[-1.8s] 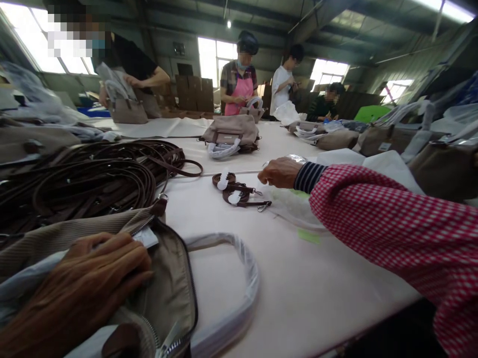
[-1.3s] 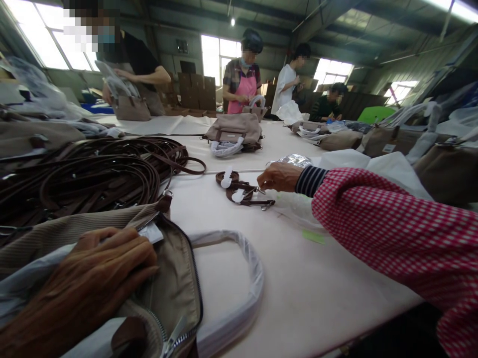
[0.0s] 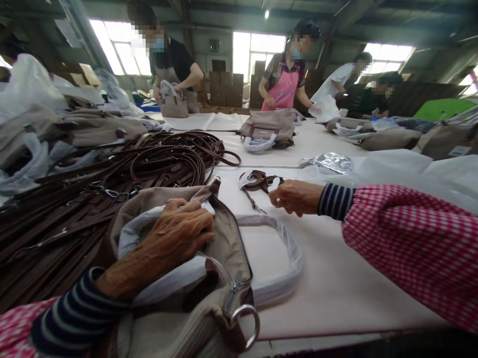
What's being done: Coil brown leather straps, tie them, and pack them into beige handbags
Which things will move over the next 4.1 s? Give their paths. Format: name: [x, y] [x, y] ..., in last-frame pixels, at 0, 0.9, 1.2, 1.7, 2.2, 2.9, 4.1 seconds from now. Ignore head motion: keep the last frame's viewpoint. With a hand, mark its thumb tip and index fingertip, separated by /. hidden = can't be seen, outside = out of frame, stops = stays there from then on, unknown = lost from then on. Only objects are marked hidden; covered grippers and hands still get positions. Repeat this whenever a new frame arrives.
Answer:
beige corduroy handbag: [183, 273] [183, 275] [183, 275] [182, 279] [180, 285] [185, 289] [183, 292]
coiled brown leather strap: [252, 180] [252, 180] [252, 180] [252, 180] [250, 176] [258, 202] [258, 202]
left hand: [210, 229]/[203, 235] [207, 227]/[200, 237] [206, 226]/[200, 233] [203, 219]/[196, 225] [201, 218]/[195, 224] [204, 219]/[197, 223] [206, 215]/[198, 223]
right hand: [281, 207]/[280, 209] [279, 202]/[278, 208] [257, 206]/[247, 200] [248, 204]/[248, 207] [264, 174]/[265, 182] [233, 236]/[234, 242] [225, 234]/[226, 240]

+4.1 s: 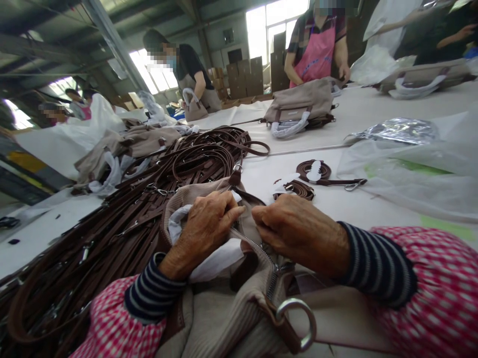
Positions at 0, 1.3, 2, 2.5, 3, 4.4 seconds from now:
beige corduroy handbag: [228, 278] [224, 280] [231, 286] [231, 285] [230, 289] [238, 286]
left hand: [240, 207]/[234, 215] [232, 219]/[233, 223] [241, 217]/[242, 222] [242, 207]/[241, 200] [245, 207]/[246, 211] [244, 207]/[243, 214]
right hand: [261, 225]/[264, 232] [250, 229]/[247, 227] [260, 219]/[252, 215] [251, 190]/[254, 188] [244, 206]/[246, 206] [243, 206]/[251, 211]

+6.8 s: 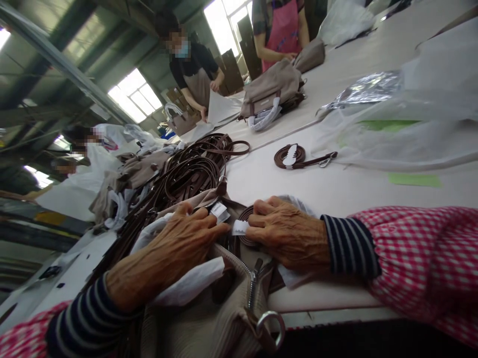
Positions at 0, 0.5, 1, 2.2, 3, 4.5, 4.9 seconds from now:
beige corduroy handbag: [217, 273] [216, 278] [218, 278] [246, 241] [250, 244] [263, 106] [263, 106]
beige corduroy handbag: hidden hidden hidden hidden hidden [96, 208] [49, 237]
left hand: [205, 237]/[224, 234] [210, 247]/[212, 251] [200, 246]/[210, 246] [215, 229]/[218, 228] [138, 208]/[184, 202] [108, 210]/[106, 214] outside/[16, 183]

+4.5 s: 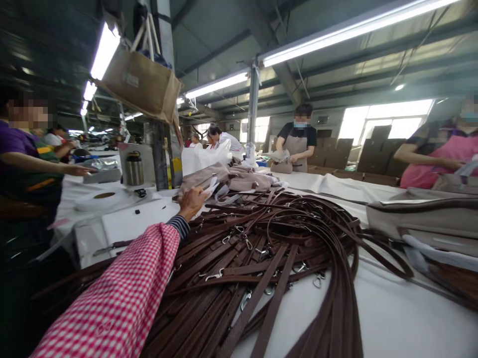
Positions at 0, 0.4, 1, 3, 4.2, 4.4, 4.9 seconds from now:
beige corduroy handbag: [205, 182] [196, 194] outside hidden outside outside outside
left hand: [209, 191]/[205, 191] [230, 130]/[226, 147] outside/[342, 352] unknown

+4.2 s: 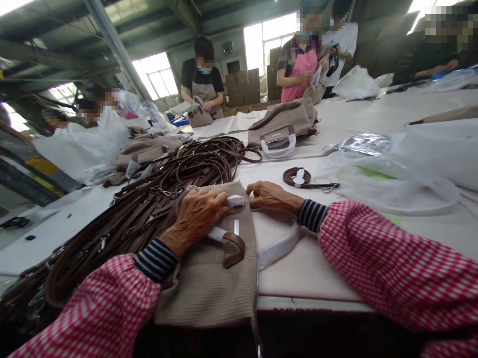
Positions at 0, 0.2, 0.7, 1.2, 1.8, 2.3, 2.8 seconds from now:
beige corduroy handbag: [213, 257] [214, 256] [213, 259] [214, 270] [234, 257] [236, 239] [233, 230]
left hand: [229, 208]/[221, 205] [236, 211]/[225, 205] [227, 196]/[218, 202] [240, 228]/[262, 226] [257, 197]/[259, 202] [276, 222]/[260, 218] [251, 214]/[249, 225]
right hand: [247, 203]/[246, 198] [247, 199]/[246, 199] [251, 193]/[248, 196] [260, 242]/[262, 248] [277, 209]/[276, 218] [269, 223]/[269, 224] [266, 218]/[272, 222]

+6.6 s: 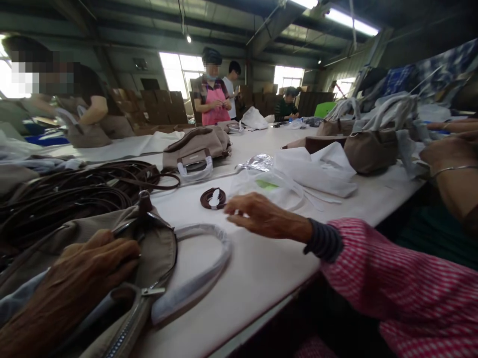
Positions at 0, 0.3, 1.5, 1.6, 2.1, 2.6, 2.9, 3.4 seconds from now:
beige corduroy handbag: hidden hidden [70, 332] [74, 330] [83, 324] [84, 324] [84, 323] [80, 326]
small green paper slip: hidden [268, 219] [147, 255] [146, 253] hidden hidden hidden hidden
right hand: [228, 223]/[228, 223] [281, 220]/[283, 226] [149, 252]/[153, 258] [147, 249]/[152, 253] [140, 250]/[145, 254] [139, 249]/[136, 254] [135, 249]/[137, 249] [158, 254]/[134, 256]

